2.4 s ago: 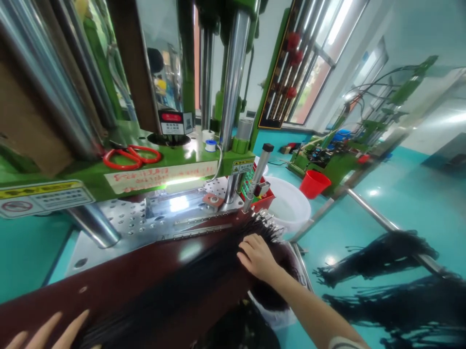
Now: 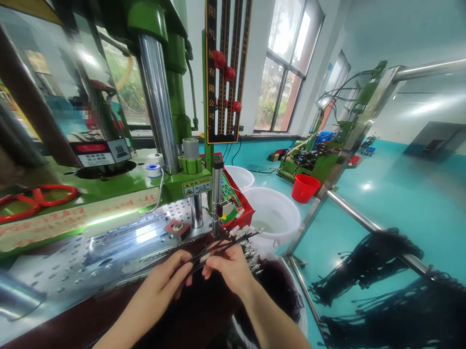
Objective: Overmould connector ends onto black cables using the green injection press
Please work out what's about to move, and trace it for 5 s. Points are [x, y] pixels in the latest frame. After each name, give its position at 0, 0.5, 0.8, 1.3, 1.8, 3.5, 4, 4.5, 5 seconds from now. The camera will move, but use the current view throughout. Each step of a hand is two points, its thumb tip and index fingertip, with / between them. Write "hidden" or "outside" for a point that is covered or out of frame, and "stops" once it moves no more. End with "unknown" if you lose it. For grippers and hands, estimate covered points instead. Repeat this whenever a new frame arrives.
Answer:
small bunch of black cables with metal connectors: [204, 256] [204, 256] [207, 258] [209, 260] [215, 272] [185, 342] outside outside [118, 337]
metal connector jig bar: [153, 267] [153, 267] [153, 267] [153, 267] [153, 267] [153, 267] [153, 267] [153, 267] [142, 278]
left hand: [194, 264]/[194, 272] [195, 262]/[192, 264] [199, 266]/[196, 266] [197, 267]/[197, 274] [202, 286]/[205, 289] outside [183, 320]/[189, 332] [169, 312]/[177, 326] [135, 308]/[137, 320]
right hand: [208, 260]/[208, 252] [211, 260]/[209, 252] [219, 243]/[214, 251] [239, 231]/[230, 242] [240, 261]/[229, 251] outside [139, 333]/outside [138, 327]/[115, 337] [179, 274]/[175, 272]

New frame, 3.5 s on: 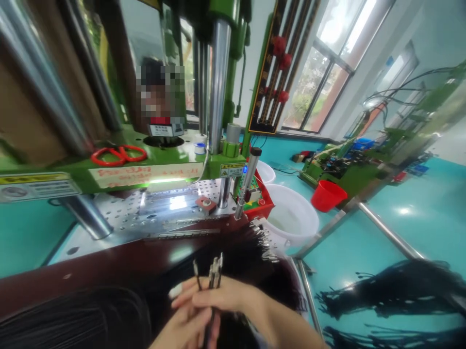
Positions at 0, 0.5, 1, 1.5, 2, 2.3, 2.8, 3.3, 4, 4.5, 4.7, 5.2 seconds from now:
small bunch of black cables with metal connectors: [212, 296] [198, 299] [192, 301] [162, 275] [179, 265] [188, 260] [183, 258] [183, 256] [180, 255] [178, 255] [175, 256] [175, 258]
metal connector jig bar: [186, 233] [186, 233] [186, 233] [178, 237] [190, 226] [186, 228] [191, 225] [188, 226] [188, 227] [187, 229] [189, 227] [183, 232]
left hand: [211, 302]/[213, 310] [212, 278]/[214, 290] [202, 268]/[205, 282] [175, 257]/[175, 267] unknown
right hand: [191, 307]/[173, 307] [186, 273]/[166, 284] [179, 271]/[162, 273] [205, 242]/[202, 241] [205, 230]/[195, 230] [202, 236]/[193, 231] [206, 234]/[199, 228] [202, 238]/[196, 230] [203, 236]/[196, 231] [202, 237]/[195, 233] [203, 235]/[196, 232] [201, 239]/[193, 236]

